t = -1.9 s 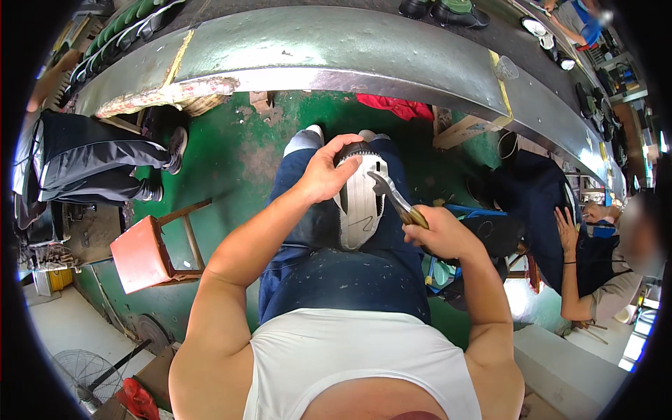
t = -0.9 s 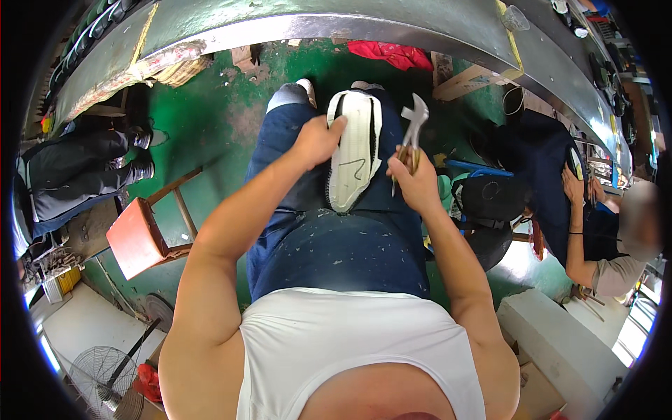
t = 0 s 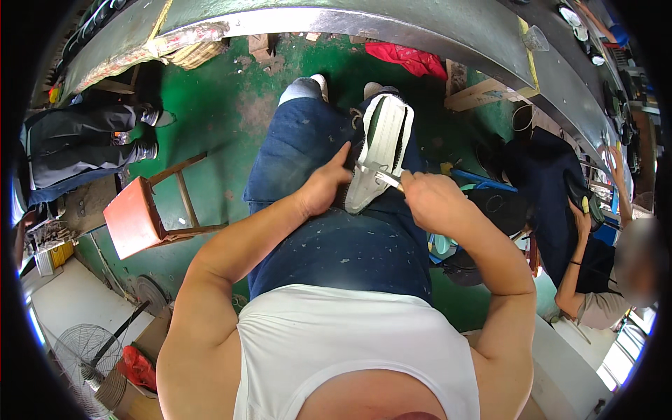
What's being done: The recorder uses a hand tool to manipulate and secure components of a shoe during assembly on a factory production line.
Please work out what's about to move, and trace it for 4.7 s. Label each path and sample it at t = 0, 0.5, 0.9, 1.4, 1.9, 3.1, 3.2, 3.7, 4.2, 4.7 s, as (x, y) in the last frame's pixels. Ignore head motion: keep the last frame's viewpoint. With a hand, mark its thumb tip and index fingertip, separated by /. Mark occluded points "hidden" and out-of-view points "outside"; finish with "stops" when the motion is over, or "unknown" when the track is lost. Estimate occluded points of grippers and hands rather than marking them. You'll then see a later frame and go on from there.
metal lasting pliers: (386, 178) (392, 162) (400, 149) (396, 125) (392, 129) (404, 158) (397, 151) (382, 148) (400, 162) (386, 130)
black shoe on green last: (378, 152) (373, 145) (372, 145) (373, 143) (372, 148) (372, 147) (372, 149) (364, 146) (369, 148) (369, 151)
left hand: (354, 175)/(351, 143) (347, 140)/(347, 128) (365, 151)/(375, 125) (368, 157)/(380, 130) (359, 164)/(344, 133) (356, 111)/(374, 121) (355, 117)/(367, 116) (361, 124)/(354, 110) (368, 133)/(378, 116) (371, 136)/(356, 111)
right hand: (409, 199)/(410, 179) (408, 186)/(409, 155) (407, 171)/(411, 162) (403, 140)/(409, 136) (398, 152)/(405, 154) (416, 186)/(415, 164) (412, 177)/(417, 148) (381, 172)/(383, 172) (406, 173)/(395, 184) (400, 141)/(405, 153)

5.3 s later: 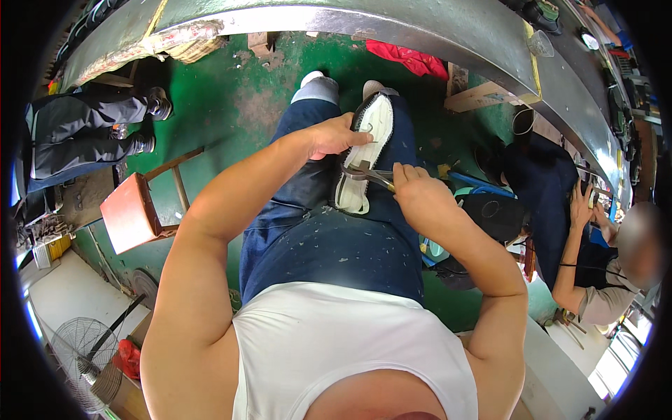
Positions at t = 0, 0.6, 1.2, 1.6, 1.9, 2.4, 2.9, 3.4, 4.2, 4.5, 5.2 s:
metal lasting pliers: (376, 176) (382, 189) (388, 211) (379, 170) (388, 128) outside outside outside outside outside (383, 128)
black shoe on green last: (364, 152) (364, 153) (369, 158) (363, 144) (361, 144) (300, 60) outside outside stops
black shoe on green last: hidden hidden outside outside outside outside outside outside outside (330, 92) (315, 165)
left hand: (373, 139)/(369, 128) (367, 159)/(367, 125) (357, 193)/(342, 148) (355, 187)/(335, 132) (364, 150)/(344, 122) (297, 29)/(291, 20) outside outside outside (294, 132)/(304, 75) (344, 139)/(337, 136)
right hand: (394, 196)/(399, 172) (390, 205)/(393, 192) (398, 226)/(395, 231) (386, 183)/(391, 186) (395, 144)/(398, 154) (447, 7)/(457, 6) outside outside outside outside (378, 154)/(388, 139)

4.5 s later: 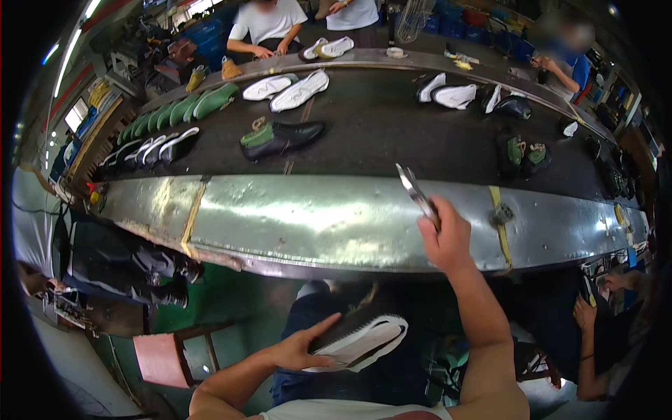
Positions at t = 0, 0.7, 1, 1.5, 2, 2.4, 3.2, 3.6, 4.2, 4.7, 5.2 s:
metal lasting pliers: (418, 196) (402, 335) (410, 323) (404, 352) (348, 371) (337, 362) (337, 358) (352, 388) (340, 353) (380, 375) (393, 371)
black shoe on green last: (357, 338) (350, 372) (354, 367) (338, 378) (312, 379) (307, 372) (308, 373) (300, 379) (319, 400) (353, 359) (360, 359)
left hand: (333, 361)/(336, 314) (371, 351)/(365, 345) (389, 348)/(389, 329) (349, 355)/(341, 315) (313, 355)/(313, 326) (306, 343)/(306, 321) (306, 344)/(307, 324) (300, 354)/(298, 330) (333, 406)/(317, 380) (334, 356)/(347, 346) (347, 378)/(351, 339)
right hand: (419, 221)/(428, 204) (399, 356)/(407, 341) (405, 341)/(410, 329) (388, 374)/(393, 364) (346, 388)/(341, 383) (337, 376)/(335, 375) (355, 372)/(358, 369) (360, 396)/(358, 386) (333, 374)/(337, 362) (361, 366)/(372, 350) (398, 387)/(401, 372)

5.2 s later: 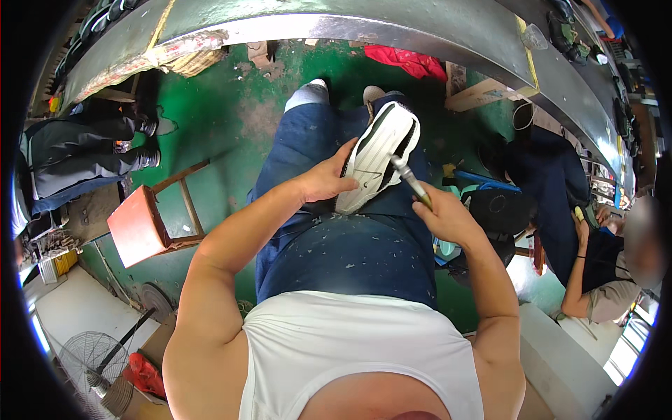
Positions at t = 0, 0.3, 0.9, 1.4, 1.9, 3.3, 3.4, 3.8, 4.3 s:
metal lasting pliers: (412, 182) (389, 176) (398, 155) (397, 131) (379, 164) (410, 161) (415, 161) (388, 153) (396, 171)
left hand: (356, 188)/(358, 139) (358, 153)/(365, 144) (361, 148)/(365, 126) (374, 162)/(385, 132) (361, 177)/(348, 140) (379, 146)/(368, 148) (383, 142)/(371, 146) (367, 125)/(376, 128) (383, 128)/(382, 126)
right hand: (418, 203)/(420, 185) (408, 195)/(412, 181) (406, 175)/(412, 166) (401, 150)/(410, 147) (388, 179)/(395, 176) (416, 182)/(411, 184) (422, 177)/(420, 184) (392, 175)/(399, 177) (391, 176)/(386, 185)

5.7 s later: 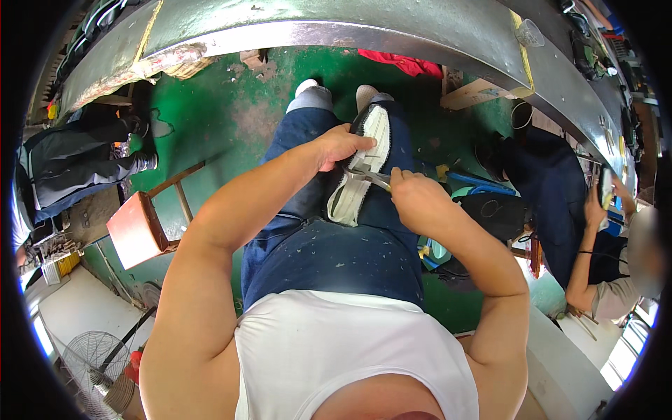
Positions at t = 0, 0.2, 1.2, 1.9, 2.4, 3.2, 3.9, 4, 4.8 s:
metal lasting pliers: (373, 177) (373, 176) (374, 201) (370, 224) (371, 196) (389, 181) (379, 199) stops
black shoe on green last: (359, 164) (353, 163) (359, 164) (361, 164) (358, 164) (357, 53) (349, 52) (348, 48) (347, 44)
left hand: (377, 142)/(370, 137) (368, 141)/(360, 134) (364, 162)/(350, 129) (355, 188)/(331, 143) (346, 207)/(327, 146) (308, 30)/(365, 39) (311, 30)/(363, 26) stops
right hand: (396, 198)/(400, 181) (390, 186)/(396, 177) (393, 218)/(399, 212) (400, 240)/(398, 232) (377, 215)/(392, 214) (390, 199)/(405, 195) (336, 117)/(369, 40) (331, 97)/(348, 34) (343, 111)/(369, 66)

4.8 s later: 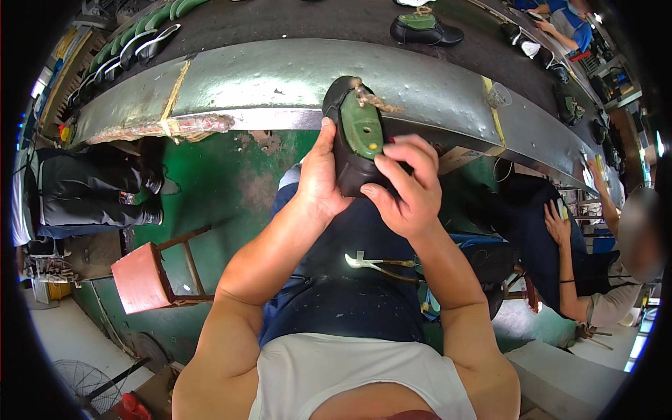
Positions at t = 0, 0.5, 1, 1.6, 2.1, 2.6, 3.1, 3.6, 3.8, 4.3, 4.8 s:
black shoe on green last: (356, 136) (357, 138) (354, 136) (346, 90) (388, 22) (390, 20) (390, 20) (390, 20) (390, 20) hidden hidden
black shoe with white insole: hidden hidden hidden outside outside outside outside outside (224, 59) (338, 229) (343, 234)
left hand: (325, 122)/(364, 119) (323, 127)/(363, 126) (323, 125)/(361, 126) (316, 73)/(348, 84) (357, 0)/(354, 12) outside/(244, 5) outside/(262, 1) (225, 18)/(237, 24) (218, 120)/(239, 104) (344, 225)/(333, 202) (357, 202)/(351, 195)
right hand: (357, 190)/(375, 157) (356, 194)/(372, 163) (349, 174)/(356, 160) (414, 81)/(409, 88) (411, 68)/(416, 66) (414, 76)/(418, 71) (409, 78)/(413, 71) (403, 67)/(408, 65) (392, 80)/(395, 74) (350, 228)/(374, 193) (378, 214)/(380, 185)

